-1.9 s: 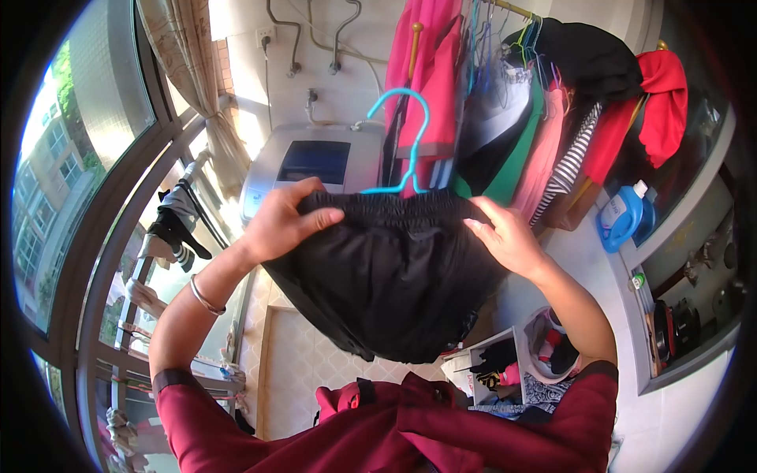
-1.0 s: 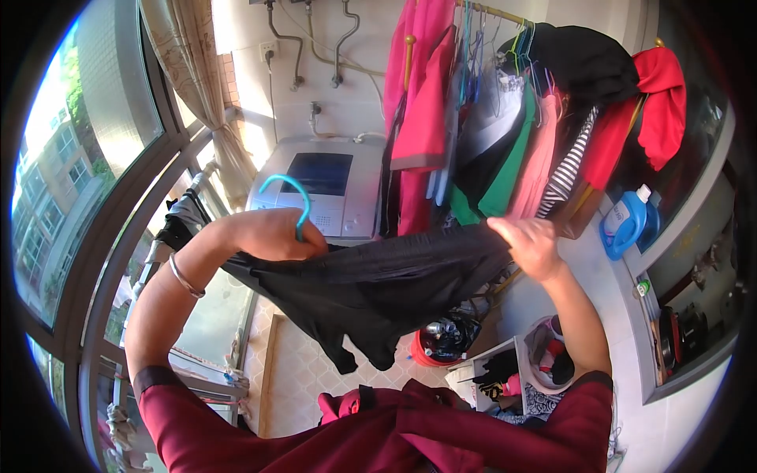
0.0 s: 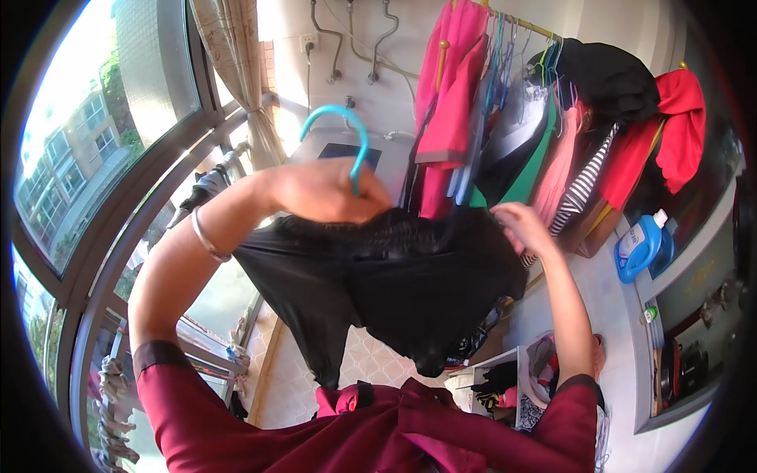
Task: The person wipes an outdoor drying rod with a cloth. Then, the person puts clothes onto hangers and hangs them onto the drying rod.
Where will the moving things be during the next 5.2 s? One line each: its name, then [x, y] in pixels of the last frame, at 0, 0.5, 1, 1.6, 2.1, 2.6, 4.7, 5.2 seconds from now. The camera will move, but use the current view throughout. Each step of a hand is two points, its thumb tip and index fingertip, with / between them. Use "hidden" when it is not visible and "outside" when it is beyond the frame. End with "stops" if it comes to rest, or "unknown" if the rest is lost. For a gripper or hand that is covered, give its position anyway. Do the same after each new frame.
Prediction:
black shorts with elastic waistband: [381, 281] [368, 271] [281, 240] hidden hidden hidden hidden hidden
turquoise plastic hanger: [356, 180] [387, 144] hidden hidden hidden hidden hidden hidden
left hand: [369, 220]/[346, 214] [400, 170]/[390, 165] [239, 361]/[195, 343] [220, 421]/[180, 384] unknown
right hand: [509, 211]/[505, 206] [474, 209]/[480, 201] [397, 91]/[396, 84] unknown

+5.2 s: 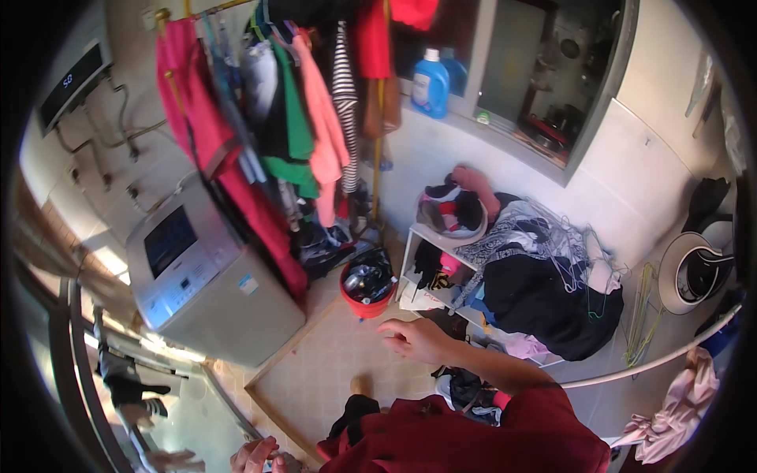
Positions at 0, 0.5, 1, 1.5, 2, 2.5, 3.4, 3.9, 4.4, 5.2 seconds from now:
thin silky black garment: [465, 208] [465, 208] [465, 208] [465, 208] [471, 205] [462, 180] [336, 262] [294, 248] [267, 245] [171, 237]
purple hanger: [561, 248] [561, 248] [561, 248] [561, 248] [568, 230] [559, 166] [326, 170] [258, 138] [259, 138] [330, 253]
left hand: [276, 456]/[267, 442] [313, 260]/[319, 245] [358, 227]/[365, 219] [465, 215]/[470, 210] [473, 208]/[475, 194] [448, 156]/[446, 156] [301, 282]/[295, 273] [253, 313]/[251, 309] [172, 272]/[178, 260] [63, 103]/[77, 87]
right hand: [388, 344]/[381, 331] [440, 253]/[439, 249] [534, 266]/[532, 268] [565, 236]/[563, 237] [579, 224]/[579, 222] [546, 190]/[549, 185] [356, 168]/[359, 170] [284, 118]/[291, 120] [294, 124]/[298, 125] [312, 267]/[311, 261]

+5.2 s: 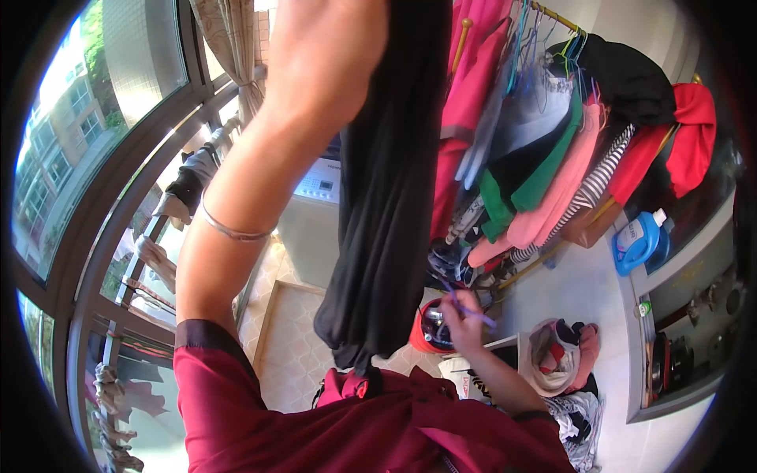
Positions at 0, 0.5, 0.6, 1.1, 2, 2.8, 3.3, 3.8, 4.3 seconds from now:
thin silky black garment: [388, 201] [381, 234] [395, 275] [443, 306] [417, 290] [447, 299] [438, 311] [401, 323] [418, 294]
purple hanger: [464, 307] [465, 263] [428, 226] [459, 259] [455, 239] [536, 261] [523, 266] [487, 287] [472, 285]
left hand: outside [360, 73]/[350, 72] [357, 168]/[343, 166] [408, 271]/[409, 272] [418, 267]/[413, 256] [377, 252]/[378, 249] [360, 253]/[369, 248] [384, 259]/[388, 265] [433, 295]/[444, 262]
right hand: [442, 305]/[446, 299] [431, 265]/[425, 247] [439, 250]/[430, 239] [458, 247]/[465, 252] [465, 266]/[466, 264] [545, 259]/[547, 258] [518, 288]/[524, 286] [516, 299]/[510, 285] [488, 288]/[486, 287]

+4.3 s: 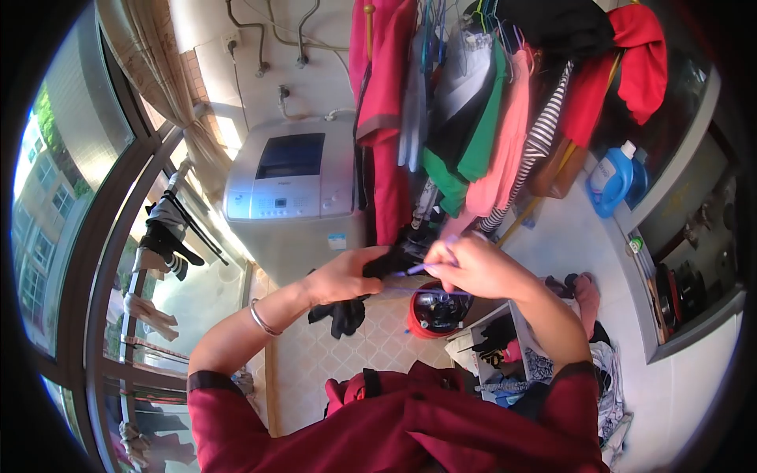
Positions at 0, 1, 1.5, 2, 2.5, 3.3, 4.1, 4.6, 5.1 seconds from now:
thin silky black garment: [361, 290] [395, 276] [406, 279] [396, 307] [247, 419] hidden hidden hidden hidden
purple hanger: [423, 267] [386, 192] [396, 213] [361, 210] [166, 263] hidden hidden hidden hidden
left hand: [382, 287]/[391, 251] [317, 195]/[317, 186] [341, 220]/[340, 216] [277, 283]/[270, 260] [146, 447]/[134, 403] outside unknown
right hand: [433, 269]/[433, 267] [491, 270]/[502, 258] [504, 233]/[506, 203] [488, 226]/[492, 213] [327, 231]/[314, 214] unknown

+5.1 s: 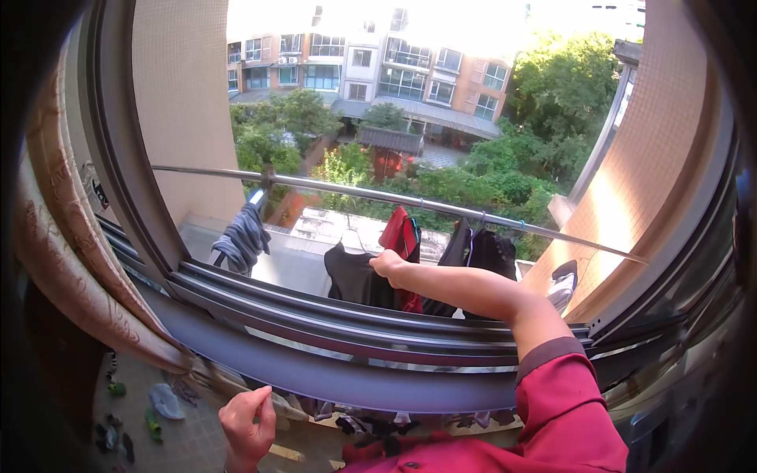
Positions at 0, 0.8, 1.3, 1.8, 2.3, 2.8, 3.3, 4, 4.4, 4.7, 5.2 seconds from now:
left hand: [266, 398]/[267, 390] [319, 429]/[323, 420] [487, 465]/[500, 456] unknown
right hand: [370, 260]/[374, 262] [367, 282]/[364, 276] [576, 446]/[590, 431] unknown

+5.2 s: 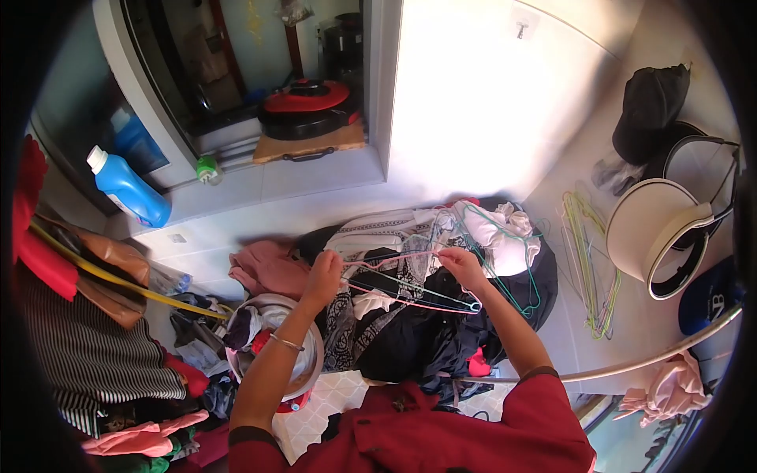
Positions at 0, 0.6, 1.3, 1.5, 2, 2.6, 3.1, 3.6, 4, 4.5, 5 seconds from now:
pink wire hanger: [402, 279] [404, 275] [442, 272] [421, 289] [420, 308] [420, 308] [420, 308] [420, 308] hidden hidden hidden
pale green wire hanger: [426, 290] [427, 289] [445, 288] [437, 298] hidden hidden hidden hidden hidden hidden hidden
blue wire hanger: [386, 261] [383, 258] [298, 277] [284, 300] [266, 314] [330, 266] [204, 387] outside outside hidden hidden
red underwear: [261, 342] [261, 342] [261, 342] [261, 342] [261, 342] [266, 338] [233, 429] outside outside hidden outside
left hand: [339, 257]/[339, 262] [332, 250]/[333, 257] [212, 310]/[219, 313] [206, 336]/[212, 337] [176, 366]/[184, 364] [251, 353]/[248, 351] [179, 443]/[168, 435] outside unknown
right hand: [442, 259]/[441, 253] [447, 255]/[450, 254] [472, 251]/[471, 243] [449, 252]/[447, 239] [320, 294]/[308, 278] [366, 299]/[351, 296] [234, 424]/[212, 404] outside outside unknown

